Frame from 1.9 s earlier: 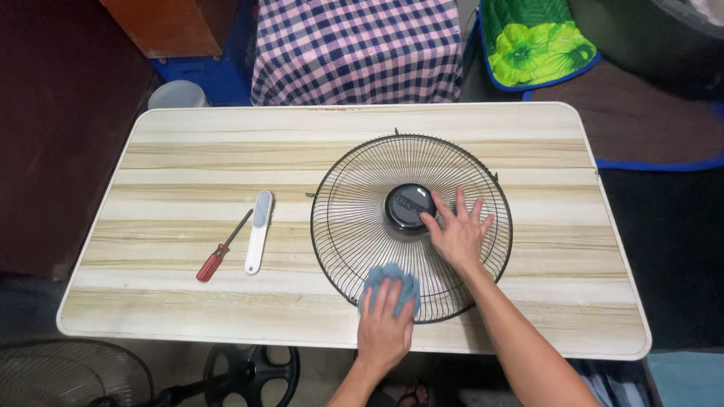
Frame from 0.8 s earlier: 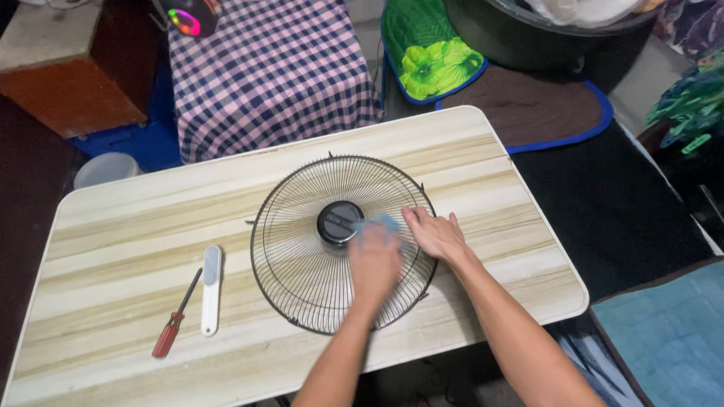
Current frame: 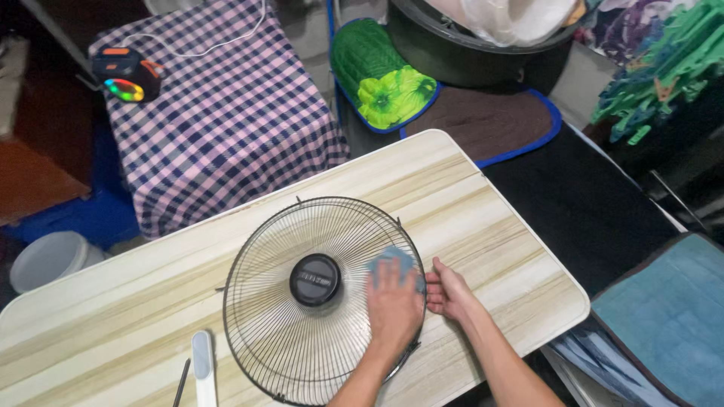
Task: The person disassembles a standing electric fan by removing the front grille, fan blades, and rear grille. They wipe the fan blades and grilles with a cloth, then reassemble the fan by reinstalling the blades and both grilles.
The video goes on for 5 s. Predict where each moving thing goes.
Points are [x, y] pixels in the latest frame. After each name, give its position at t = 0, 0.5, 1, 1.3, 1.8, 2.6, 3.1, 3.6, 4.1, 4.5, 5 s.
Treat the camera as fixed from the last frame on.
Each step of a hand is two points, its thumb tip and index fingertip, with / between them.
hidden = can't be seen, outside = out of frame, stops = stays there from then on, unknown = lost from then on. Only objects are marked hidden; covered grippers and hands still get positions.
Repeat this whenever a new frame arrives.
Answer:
black wire front fan grille: [320, 292] [319, 293] [343, 286] [353, 284] [346, 274] outside outside outside outside outside outside
blue cleaning cloth: [395, 270] [400, 253] [218, 284] [225, 312] stops
left hand: [417, 295]/[411, 269] [412, 276]/[415, 253] [224, 272]/[209, 264] [228, 305]/[228, 306] [253, 395]/[277, 381] outside outside unknown
right hand: [435, 258]/[423, 277] [427, 266]/[425, 286] [461, 253]/[459, 277] [463, 242]/[464, 269] [453, 237]/[454, 265] [314, 342]/[319, 385] outside outside outside outside outside

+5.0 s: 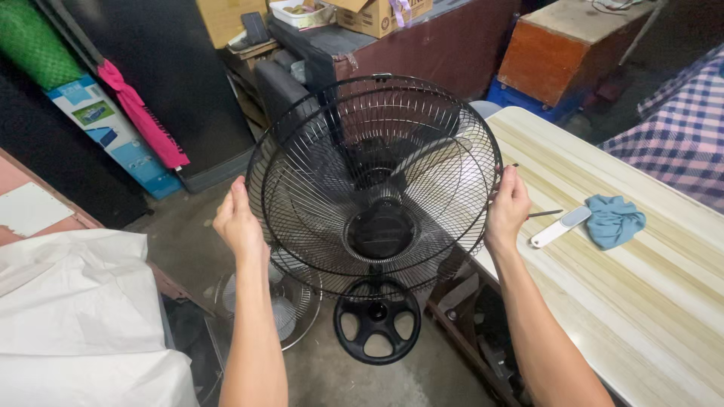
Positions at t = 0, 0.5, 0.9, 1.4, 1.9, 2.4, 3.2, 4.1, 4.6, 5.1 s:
left hand: [236, 182]/[240, 176] [247, 183]/[251, 177] [250, 188]/[258, 183] [251, 189]/[263, 191] [244, 186]/[263, 186] [249, 190]/[270, 192] [269, 229]/[292, 227] [284, 245]/[317, 236] [286, 247]/[316, 240] [257, 202]/[252, 196]
right hand: [511, 169]/[493, 172] [511, 172]/[495, 174] [507, 175]/[496, 176] [507, 176]/[501, 173] [501, 199]/[491, 187] [509, 198]/[501, 191] [512, 205]/[503, 194] [511, 202]/[497, 193] [509, 213]/[492, 201] [460, 244]/[426, 241]

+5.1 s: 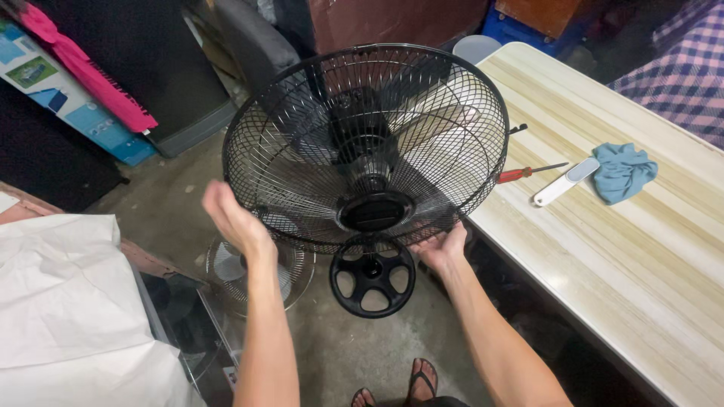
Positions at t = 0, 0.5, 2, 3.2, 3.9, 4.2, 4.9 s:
black wire front fan grille: [370, 177] [367, 176] [369, 175] [370, 185] [361, 195] [354, 201] [349, 222]
left hand: [219, 188]/[214, 179] [284, 97]/[260, 81] [287, 98]/[263, 82] [284, 106]/[255, 89] [224, 217]/[221, 201] [254, 229]/[237, 214] [214, 309]/[194, 292]
right hand: [457, 213]/[420, 211] [460, 205]/[420, 207] [470, 205]/[435, 204] [488, 137]/[500, 111] [488, 186]/[495, 156] [462, 206]/[492, 178] [436, 275]/[463, 238]

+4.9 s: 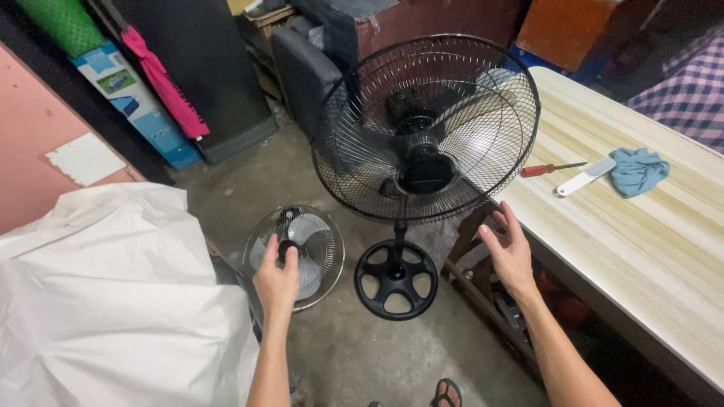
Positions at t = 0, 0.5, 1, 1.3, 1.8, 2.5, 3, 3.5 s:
left hand: [293, 249]/[275, 237] [280, 271]/[266, 260] [287, 269]/[275, 259] [289, 264]/[279, 255] [294, 256]/[284, 246] [295, 253]/[286, 244] stops
right hand: [483, 229]/[505, 203] [521, 243]/[538, 217] [529, 246]/[542, 220] [527, 242]/[540, 216] [526, 237]/[539, 211] stops

